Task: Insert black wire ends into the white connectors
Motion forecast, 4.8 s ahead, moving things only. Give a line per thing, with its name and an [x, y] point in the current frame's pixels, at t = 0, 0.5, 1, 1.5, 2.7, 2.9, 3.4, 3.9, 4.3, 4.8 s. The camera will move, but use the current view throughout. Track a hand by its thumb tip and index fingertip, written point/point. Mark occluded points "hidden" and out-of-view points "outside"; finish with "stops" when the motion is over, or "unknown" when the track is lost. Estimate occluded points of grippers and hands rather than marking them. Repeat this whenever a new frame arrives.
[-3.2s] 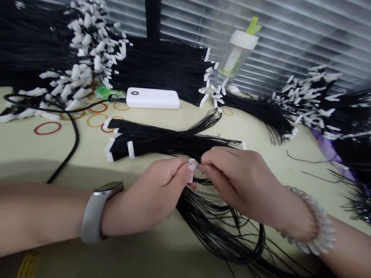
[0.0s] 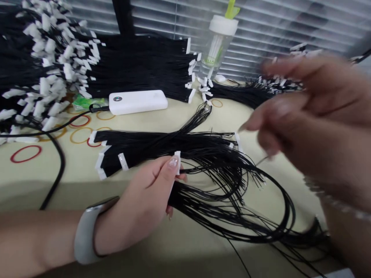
black wire bundle with white connectors: [203, 199] [198, 196] [197, 196] [197, 198] [202, 192] [203, 193] [174, 216] [158, 213] [159, 213] [164, 208]
left hand: [179, 159]/[184, 174] [179, 156]/[183, 177] [178, 155]/[183, 178] [179, 158]/[182, 183] [182, 155]/[183, 174] [181, 155]/[183, 172] [145, 165]/[148, 187] [137, 164]/[143, 184] [143, 166]/[148, 185] [145, 165]/[147, 189]
right hand: [246, 124]/[238, 110] [206, 162]/[208, 165] [204, 160]/[207, 162] [205, 162]/[209, 167] [213, 169]/[232, 153] [226, 153]/[225, 156] [207, 220]/[236, 208] [160, 197]/[171, 212] [160, 200]/[173, 212] unknown

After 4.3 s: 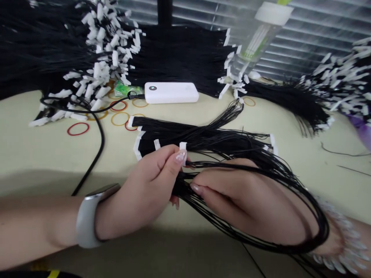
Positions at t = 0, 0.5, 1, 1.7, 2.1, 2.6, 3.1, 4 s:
black wire bundle with white connectors: [200, 201] [206, 197] [206, 200] [206, 204] [208, 210] [206, 198] [203, 198] [206, 215]
left hand: [186, 153]/[185, 172] [188, 153]/[185, 176] [189, 155]/[187, 180] [190, 160]/[184, 184] [194, 166]/[189, 190] [189, 149]/[186, 176] [184, 152]/[185, 171] [186, 167]/[180, 189]

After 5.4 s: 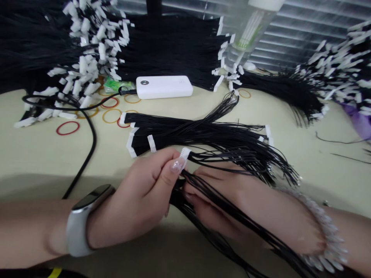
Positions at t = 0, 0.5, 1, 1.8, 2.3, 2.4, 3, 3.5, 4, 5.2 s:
black wire bundle with white connectors: [200, 205] [199, 187] [200, 187] [197, 195] [198, 197] [198, 197] [205, 197] [200, 195] [202, 195] [208, 203]
left hand: [181, 160]/[176, 183] [176, 140]/[174, 165] [177, 141]/[176, 165] [178, 147]/[177, 174] [181, 150]/[179, 177] [182, 151]/[179, 178] [185, 152]/[181, 178] [174, 144]/[176, 167] [181, 149]/[181, 167] [187, 159]/[186, 179]

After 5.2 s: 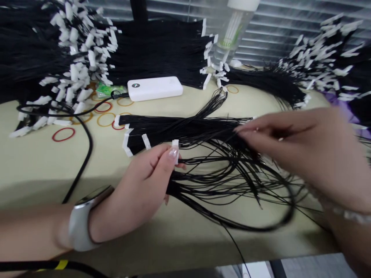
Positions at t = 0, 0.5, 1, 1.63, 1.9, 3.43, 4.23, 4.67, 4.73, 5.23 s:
black wire bundle with white connectors: [200, 188] [202, 191] [199, 195] [197, 199] [199, 198] [204, 216] [201, 181] [198, 173] [199, 176] [200, 202]
left hand: [178, 150]/[180, 170] [179, 155]/[180, 175] [178, 152]/[177, 178] [179, 155]/[174, 183] [179, 154]/[177, 181] [189, 175]/[182, 201] [172, 141]/[175, 160] [166, 139]/[169, 155] [166, 139]/[170, 155] [177, 160]/[176, 179]

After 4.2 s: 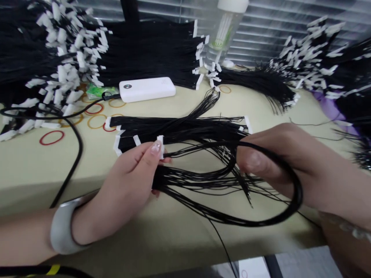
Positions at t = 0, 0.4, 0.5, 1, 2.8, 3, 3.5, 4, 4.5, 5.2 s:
black wire bundle with white connectors: [190, 181] [187, 173] [188, 176] [190, 202] [193, 200] [191, 201] [192, 201] [189, 202] stops
left hand: [162, 142]/[166, 160] [156, 139]/[160, 156] [156, 140]/[161, 156] [167, 161]/[167, 179] [172, 160]/[173, 184] [169, 157]/[170, 184] [170, 159]/[171, 185] [171, 158]/[174, 184] [171, 161]/[171, 186] [171, 161]/[172, 187]
right hand: [236, 158]/[272, 172] [228, 175]/[257, 187] [225, 186]/[249, 198] [192, 195]/[196, 212] [237, 148]/[250, 82] [299, 79]/[313, 84] [218, 174]/[216, 173] [215, 172]/[211, 174] [211, 175]/[206, 179] [208, 171]/[213, 180]

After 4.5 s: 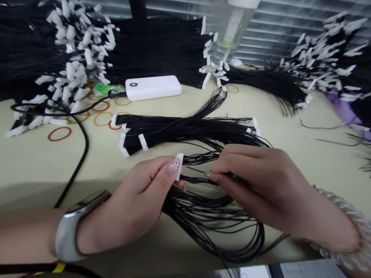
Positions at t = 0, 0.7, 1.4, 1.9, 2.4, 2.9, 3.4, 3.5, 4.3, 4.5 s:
black wire bundle with white connectors: [197, 208] [197, 208] [197, 207] [198, 212] [201, 218] [202, 197] [197, 192] [196, 196] [199, 207] [198, 208]
left hand: [177, 162]/[178, 188] [178, 163]/[178, 189] [179, 163]/[176, 187] [180, 167]/[177, 192] [185, 173]/[184, 196] [176, 153]/[177, 175] [169, 150]/[173, 169] [170, 153]/[174, 170] [177, 161]/[177, 181] [177, 161]/[177, 184]
right hand: [220, 179]/[214, 183] [217, 175]/[222, 185] [213, 170]/[214, 180] [210, 177]/[216, 187] [208, 182]/[207, 193] [231, 173]/[260, 160] [219, 189]/[241, 199] [205, 190]/[226, 205] [201, 195]/[206, 210] [208, 196]/[212, 210]

